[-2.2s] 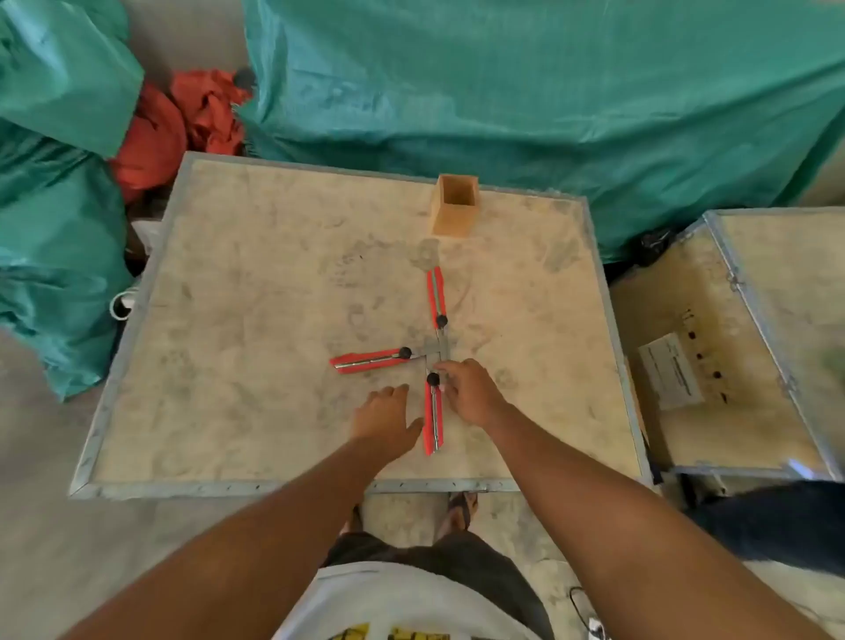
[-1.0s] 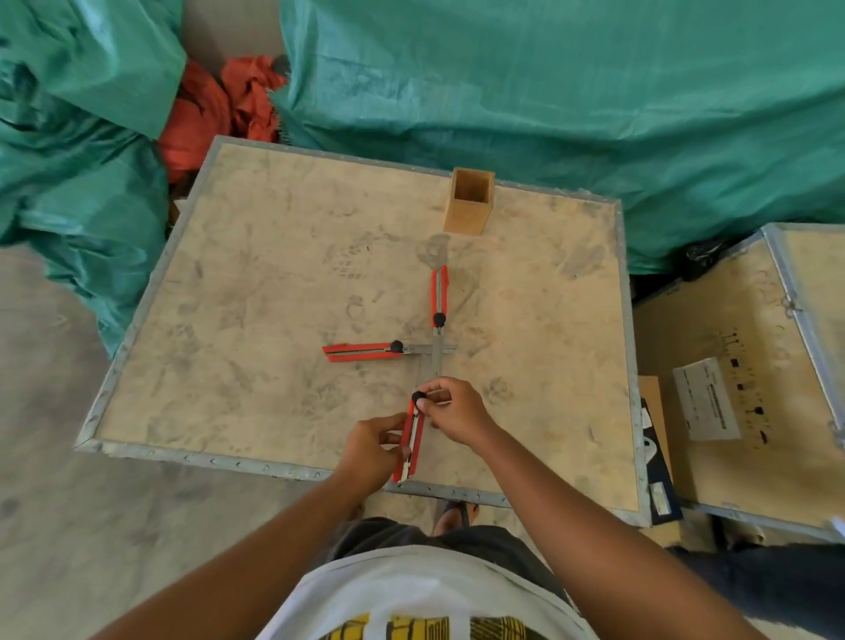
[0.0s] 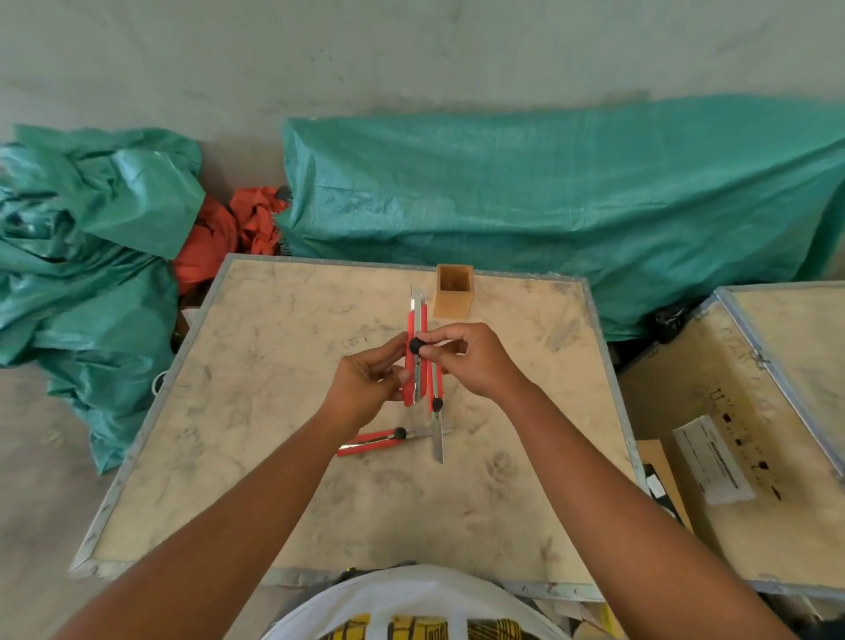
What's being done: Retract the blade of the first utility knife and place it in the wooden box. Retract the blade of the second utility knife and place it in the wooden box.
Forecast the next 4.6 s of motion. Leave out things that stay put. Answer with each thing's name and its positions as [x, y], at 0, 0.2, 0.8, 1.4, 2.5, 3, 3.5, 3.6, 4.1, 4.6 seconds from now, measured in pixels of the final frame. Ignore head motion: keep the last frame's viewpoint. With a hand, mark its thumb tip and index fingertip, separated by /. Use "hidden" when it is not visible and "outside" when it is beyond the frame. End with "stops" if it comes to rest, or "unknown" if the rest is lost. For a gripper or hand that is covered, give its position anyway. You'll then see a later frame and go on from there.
red utility knife: [416, 351] [407, 321] [417, 328] [445, 322] [462, 262] [464, 267] stops
left hand: [405, 375]/[408, 336] [397, 347]/[397, 309] [412, 357]/[409, 318] [435, 349]/[435, 312] [448, 296]/[439, 263] [446, 298]/[432, 265] [425, 404]/[415, 383] [437, 419]/[421, 401] [429, 430]/[435, 411] [438, 418]/[444, 400]
right hand: [425, 350]/[420, 335] [418, 356]/[410, 339] [422, 366]/[416, 345] [441, 357]/[449, 342] [466, 266]/[457, 257] [470, 278]/[466, 268] [441, 382]/[435, 371] stops

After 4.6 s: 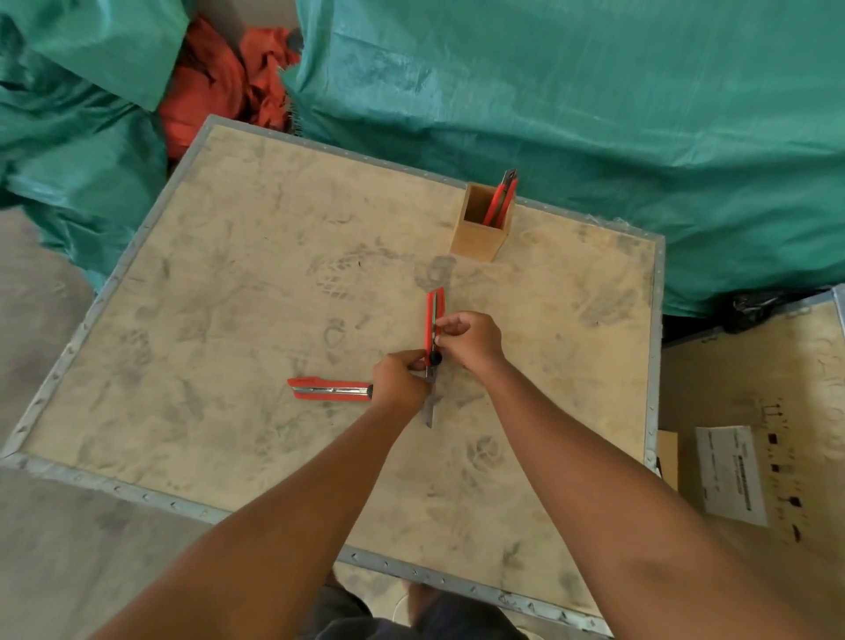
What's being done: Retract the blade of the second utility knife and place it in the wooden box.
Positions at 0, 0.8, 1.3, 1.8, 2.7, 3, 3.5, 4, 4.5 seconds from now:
red utility knife: [434, 327] [432, 305] [444, 295] [443, 279] [428, 297] [434, 290] [452, 274] [446, 259] [449, 236]
left hand: [422, 383]/[436, 362] [367, 347]/[395, 313] [372, 254]/[428, 229] [351, 197]/[336, 132] [411, 278]/[424, 228] [416, 266]/[435, 217] [424, 308]/[442, 260] [415, 294]/[433, 247] [421, 298]/[435, 235]
right hand: [438, 342]/[437, 326] [440, 313]/[421, 287] [431, 316]/[441, 276] [423, 289]/[448, 248] [447, 286]/[449, 256] [454, 257]/[457, 208] [480, 238]/[484, 204] [456, 272]/[451, 245] [451, 283]/[442, 252]

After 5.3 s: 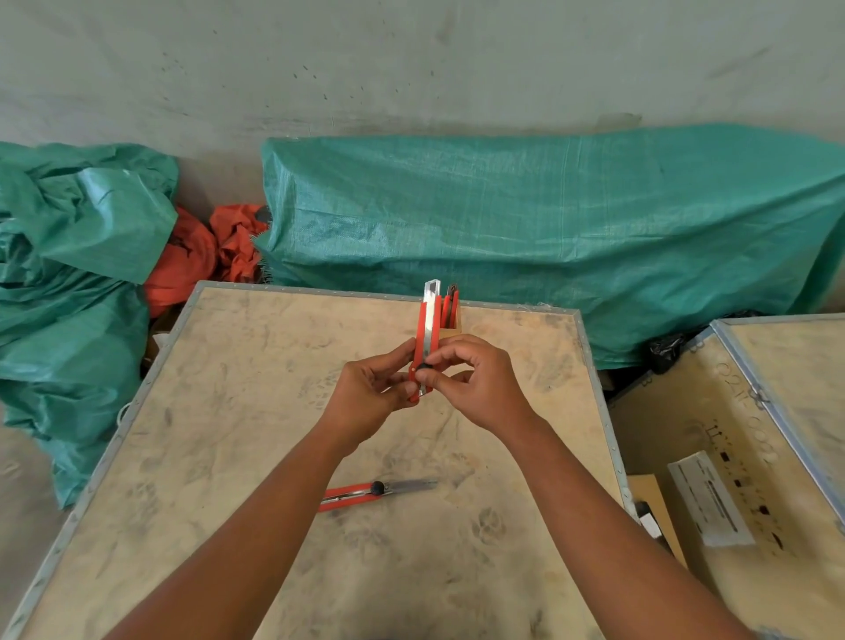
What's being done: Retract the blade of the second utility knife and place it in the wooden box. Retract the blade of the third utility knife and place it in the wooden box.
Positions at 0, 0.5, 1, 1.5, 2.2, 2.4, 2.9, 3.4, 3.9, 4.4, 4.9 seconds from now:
red utility knife: [426, 339] [445, 301] [436, 295] [435, 306] stops
red utility knife: [349, 496] [349, 496] [349, 496] [349, 496] [349, 496] [355, 493] [356, 512] [377, 464] [440, 425] [463, 391] [413, 364]
left hand: [412, 387]/[418, 342] [429, 340]/[436, 304] [435, 340]/[416, 293] [431, 334]/[419, 299] [359, 441]/[362, 418] [354, 492]/[358, 466] [335, 522]/[357, 504] [359, 481]/[375, 442] [428, 456]/[434, 404] [461, 428]/[451, 376] [405, 403]/[404, 354]
right hand: [422, 373]/[428, 360] [453, 307]/[447, 290] [443, 299]/[436, 290] [445, 309]/[443, 295] [387, 442]/[385, 432] [379, 490]/[377, 475] [376, 504]/[380, 490] [396, 439]/[398, 420] [445, 385]/[440, 362] [477, 411]/[466, 389] [421, 411]/[410, 381]

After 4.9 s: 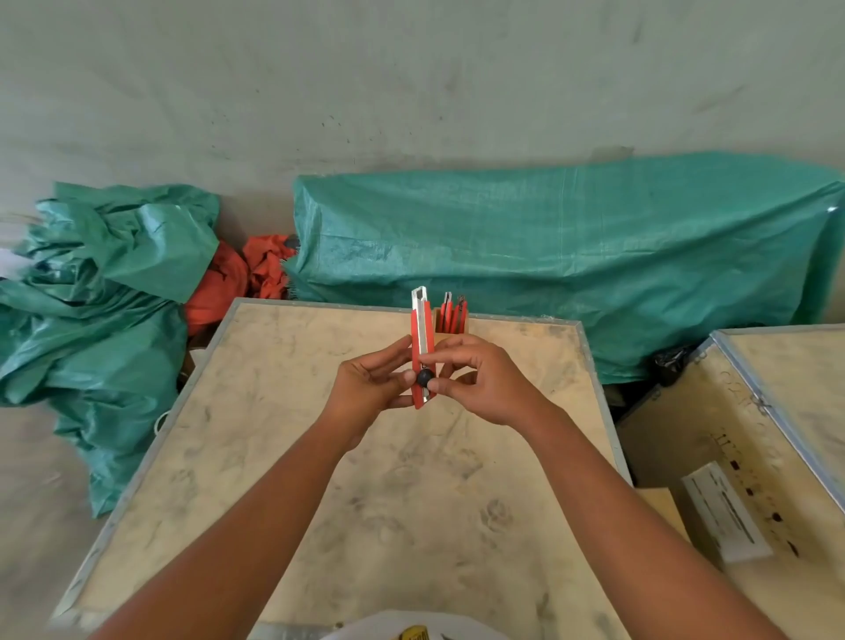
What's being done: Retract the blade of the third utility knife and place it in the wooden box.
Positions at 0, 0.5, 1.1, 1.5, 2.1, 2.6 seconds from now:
red utility knife: [422, 348] [424, 339] [444, 340] [470, 329] [461, 305] [459, 314]
left hand: [416, 378]/[415, 338] [416, 366]/[418, 327] [436, 366]/[437, 330] [461, 351]/[463, 322] [456, 331]/[434, 300] [453, 336]/[438, 309]
right hand: [429, 385]/[420, 360] [422, 371]/[422, 354] [443, 360]/[449, 346] [478, 327]/[470, 310] [468, 309]/[461, 297] [467, 321]/[464, 309]

